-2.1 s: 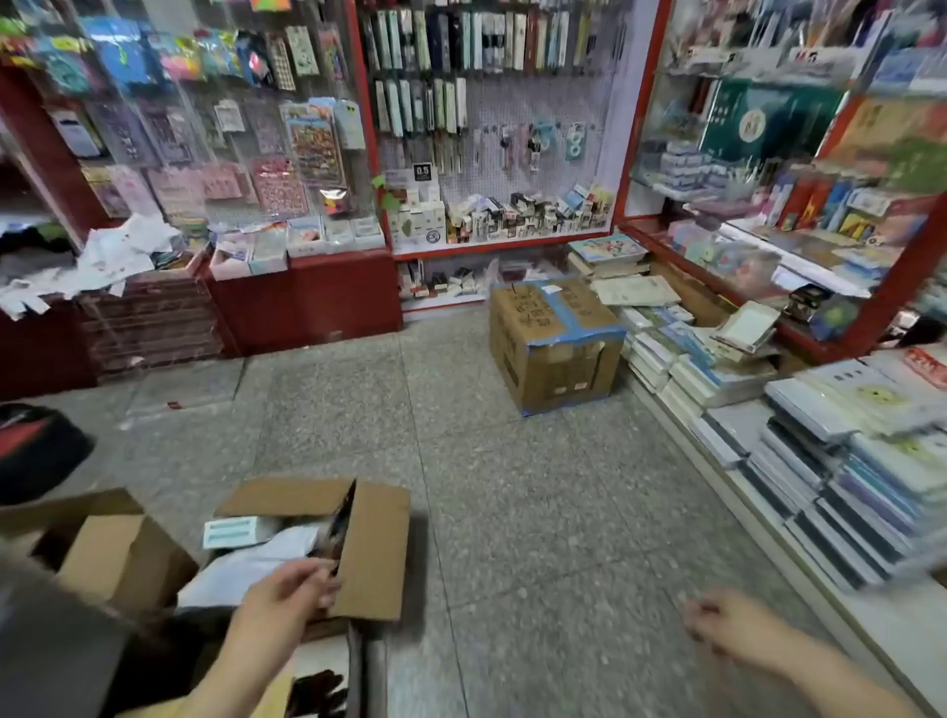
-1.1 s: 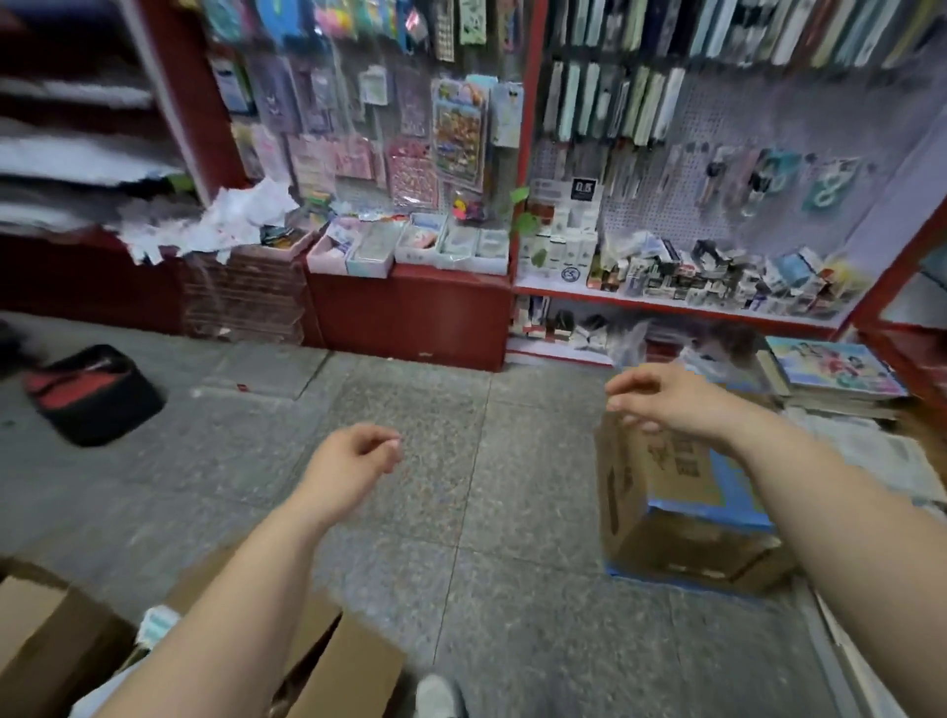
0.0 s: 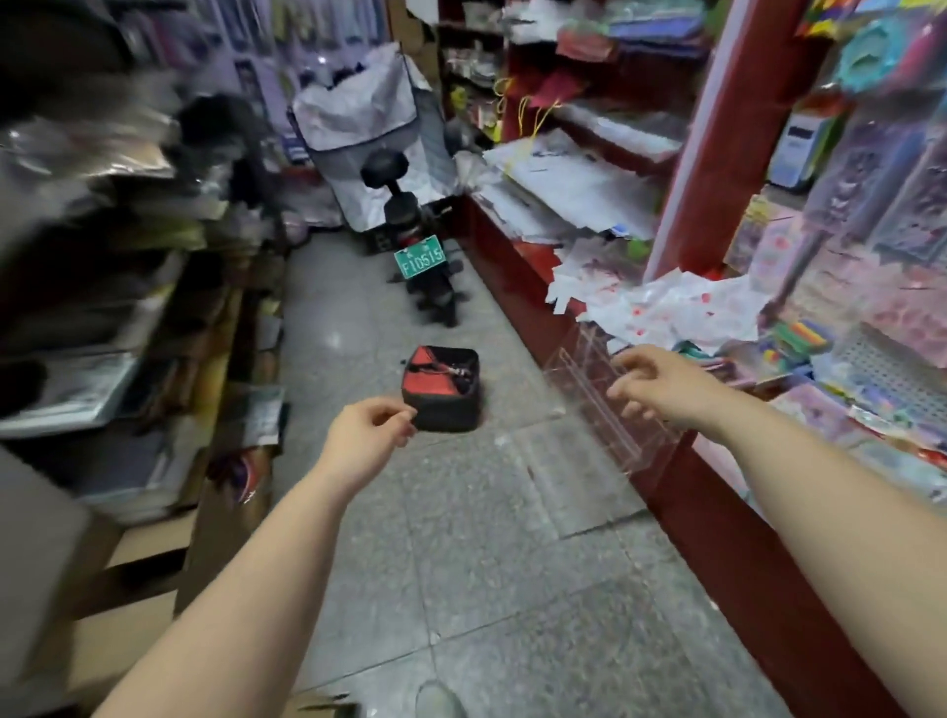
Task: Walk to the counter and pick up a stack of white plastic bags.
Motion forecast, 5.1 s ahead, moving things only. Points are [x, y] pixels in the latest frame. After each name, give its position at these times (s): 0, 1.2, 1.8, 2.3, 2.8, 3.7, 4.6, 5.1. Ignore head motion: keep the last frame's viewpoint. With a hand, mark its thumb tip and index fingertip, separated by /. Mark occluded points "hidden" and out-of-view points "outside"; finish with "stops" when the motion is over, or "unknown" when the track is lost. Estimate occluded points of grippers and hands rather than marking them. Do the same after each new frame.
left hand: [402, 413]/[416, 420] [370, 184]/[371, 182] [437, 185]/[436, 180] [521, 206]/[517, 204] [558, 247]/[559, 253] [559, 280]/[559, 288] [563, 261]/[566, 259] [558, 257]/[564, 248]
right hand: [616, 390]/[604, 370] [444, 178]/[438, 175] [482, 186]/[482, 187] [553, 203]/[552, 201] [578, 248]/[577, 242] [592, 289]/[587, 284] [593, 278]/[605, 283] [584, 280]/[597, 276]

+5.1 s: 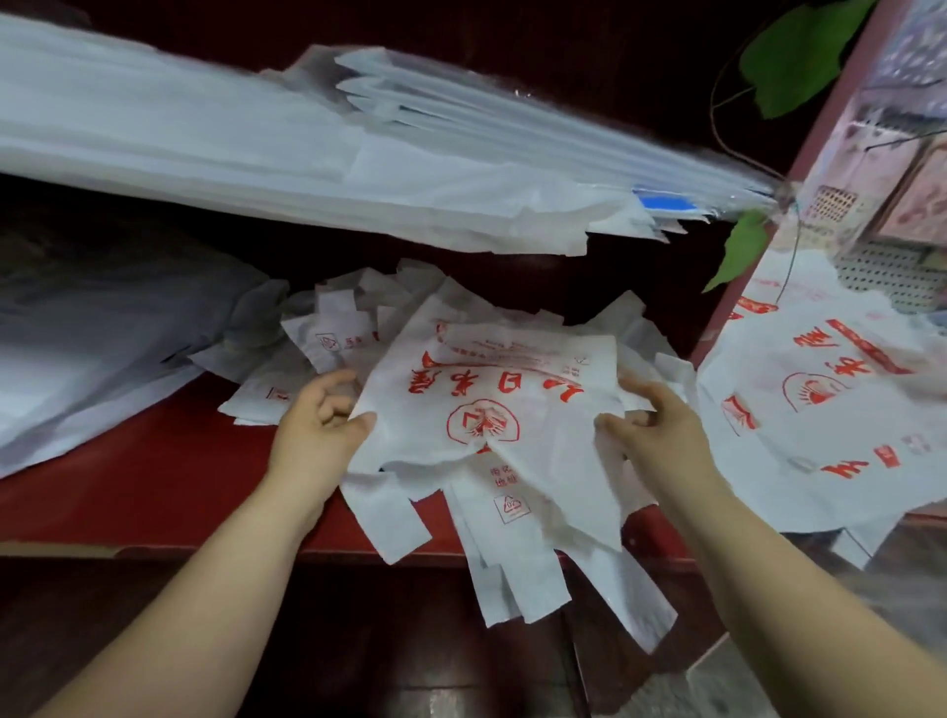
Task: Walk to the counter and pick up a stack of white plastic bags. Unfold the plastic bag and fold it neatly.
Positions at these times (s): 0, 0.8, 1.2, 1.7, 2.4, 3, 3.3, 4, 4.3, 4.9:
white plastic bag with red print: [491, 410] outside outside [816, 571] [712, 500] [607, 555] [623, 614] [735, 625] [777, 671] [767, 660]
left hand: [373, 403]/[360, 357] [855, 602]/outside [604, 426]/[660, 385] [573, 560]/[589, 588] [584, 412]/[575, 478] [483, 460]/[491, 488] [489, 499]/[499, 470] [527, 486]/[547, 509] [563, 535]/[601, 514] [579, 545]/[632, 560]
right hand: [597, 416]/[608, 378] [806, 570]/[730, 355] [840, 571]/outside outside [828, 417]/[792, 413] [704, 470]/[688, 498] [727, 577]/[711, 555] [913, 592]/[886, 606] outside/[930, 571] outside

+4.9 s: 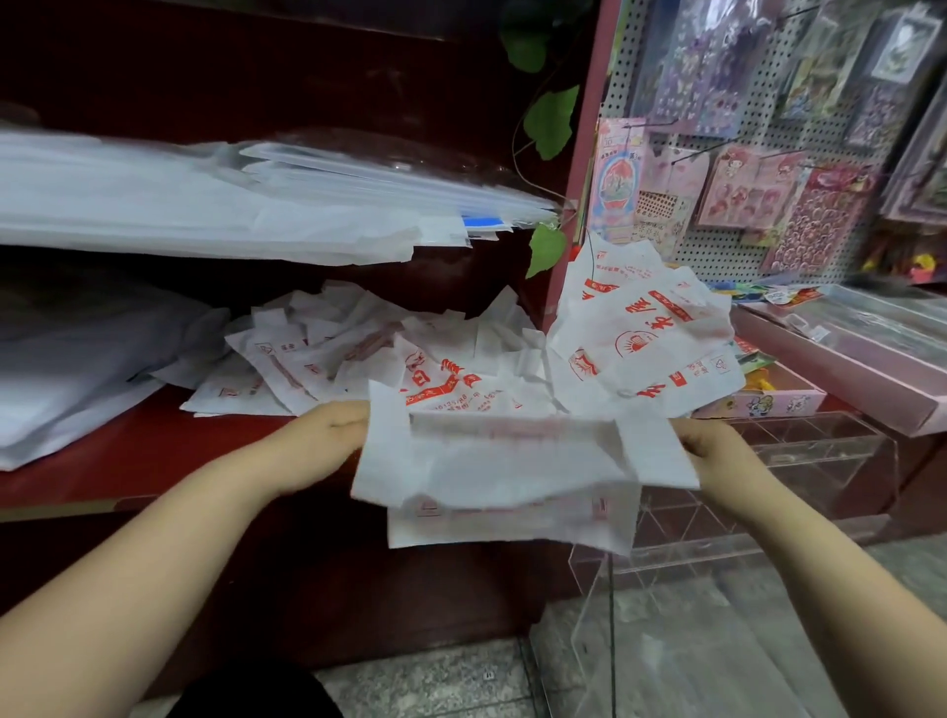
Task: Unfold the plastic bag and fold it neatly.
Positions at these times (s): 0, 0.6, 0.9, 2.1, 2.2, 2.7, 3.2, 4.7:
white plastic bag with red print: [515, 471] [486, 464] [498, 482] [416, 442] [408, 445] [399, 438] [398, 436] [416, 449]
left hand: [408, 426]/[433, 425] [394, 383]/[406, 393] [379, 355]/[380, 385] [338, 375]/[333, 393] [334, 372]/[323, 397] [309, 353]/[313, 382] [308, 353]/[313, 380] [330, 383]/[336, 374]
right hand: [642, 448]/[626, 456] [621, 415]/[626, 433] [623, 390]/[611, 420] [484, 352]/[491, 334] [447, 360]/[449, 348] [468, 365]/[476, 358] [481, 383]/[483, 375] [489, 359]/[495, 388]

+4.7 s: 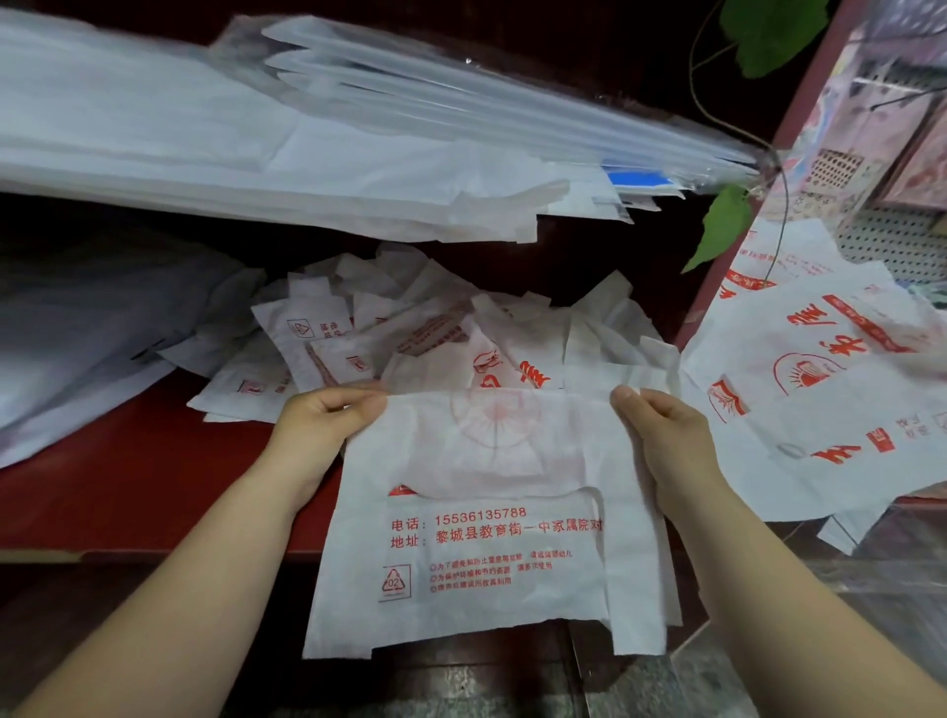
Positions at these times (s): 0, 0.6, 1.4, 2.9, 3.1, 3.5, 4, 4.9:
white plastic bag with red print: [496, 511] [483, 507] [463, 510] [498, 503] [507, 516] [489, 505] [474, 503] [474, 483]
left hand: [383, 398]/[393, 389] [369, 376]/[373, 373] [384, 393]/[389, 387] [395, 396]/[390, 368] [375, 706]/[416, 480] [376, 608]/[386, 522] [329, 539]/[358, 538] [352, 449]/[310, 424]
right hand: [609, 386]/[614, 430] [573, 403]/[570, 423] [441, 430]/[453, 389] [682, 591]/[635, 497] [641, 579]/[619, 502] [600, 564]/[609, 473] [587, 552]/[565, 555] [617, 460]/[610, 474]

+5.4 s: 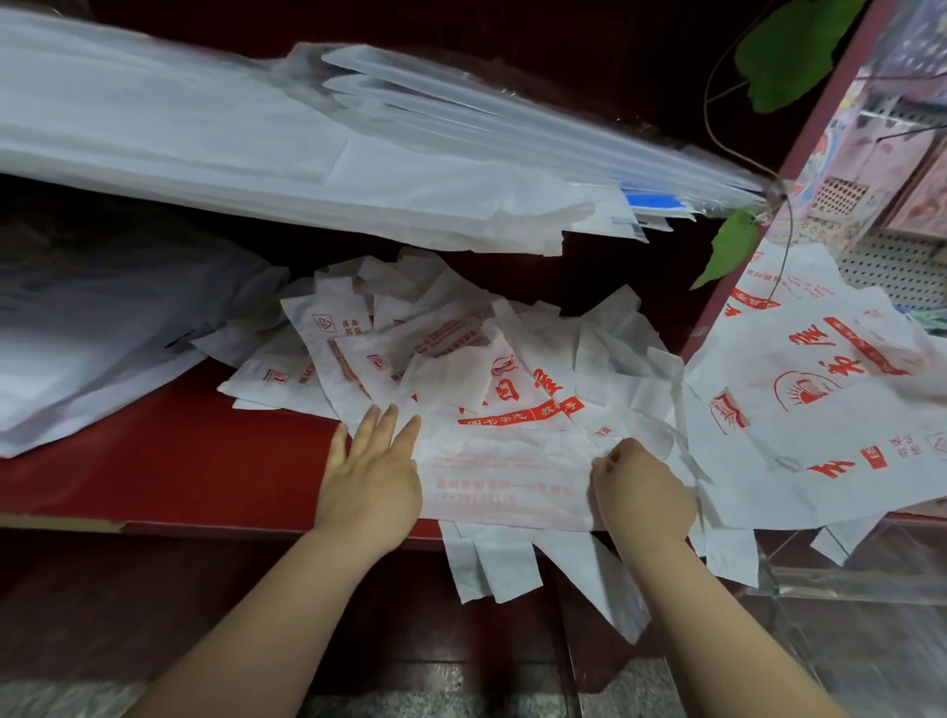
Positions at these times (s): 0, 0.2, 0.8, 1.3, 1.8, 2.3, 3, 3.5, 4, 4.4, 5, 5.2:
white plastic bag with red print: [488, 478] [493, 478] [486, 480] [494, 482] [447, 505] [505, 536] [558, 541] [543, 483] [518, 478] [529, 476] stops
left hand: [412, 440]/[415, 386] [417, 445]/[409, 397] [418, 448]/[408, 399] [400, 440]/[395, 401] [363, 500]/[368, 443] [439, 554]/[443, 503] [504, 663]/[550, 506] [477, 504]/[513, 498] [500, 477]/[451, 411] [524, 486]/[509, 421] [526, 497]/[507, 423] [575, 552]/[507, 432]
right hand: [617, 451]/[618, 464] [600, 459]/[614, 439] [540, 474]/[549, 433] [638, 485]/[642, 442] [568, 398]/[560, 370] [507, 612]/[508, 537] [584, 567]/[571, 548] [583, 505]/[576, 511] [562, 465]/[585, 502] [577, 456]/[595, 454] [520, 420]/[496, 408] [543, 445]/[521, 391]

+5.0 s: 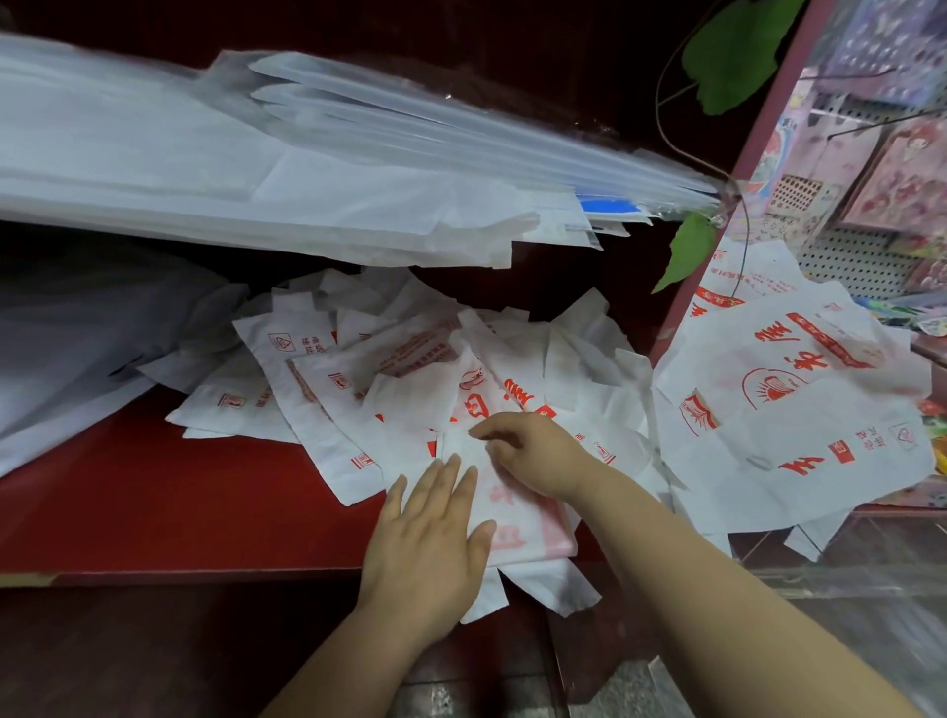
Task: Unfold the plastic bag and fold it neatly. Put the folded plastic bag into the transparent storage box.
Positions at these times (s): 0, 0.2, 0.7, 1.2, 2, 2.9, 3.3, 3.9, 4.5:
white plastic bag with red print: [506, 500] [501, 498] [500, 505] [498, 529] [477, 500] [483, 513] [494, 473] [702, 520] [805, 530]
left hand: [493, 518]/[475, 438] [544, 575]/[476, 447] [524, 579]/[486, 447] [471, 565]/[482, 536] [438, 487]/[418, 436] [475, 555]/[478, 453] [533, 514]/[497, 444] [674, 499]/[665, 525] [790, 516]/[817, 538]
right hand: [489, 433]/[465, 422] [510, 461]/[488, 404] [540, 522]/[532, 518] [543, 576]/[514, 511] [514, 458]/[530, 431] [505, 526]/[496, 466] [537, 456]/[521, 464] [748, 535]/[746, 554] [854, 548]/[836, 515]

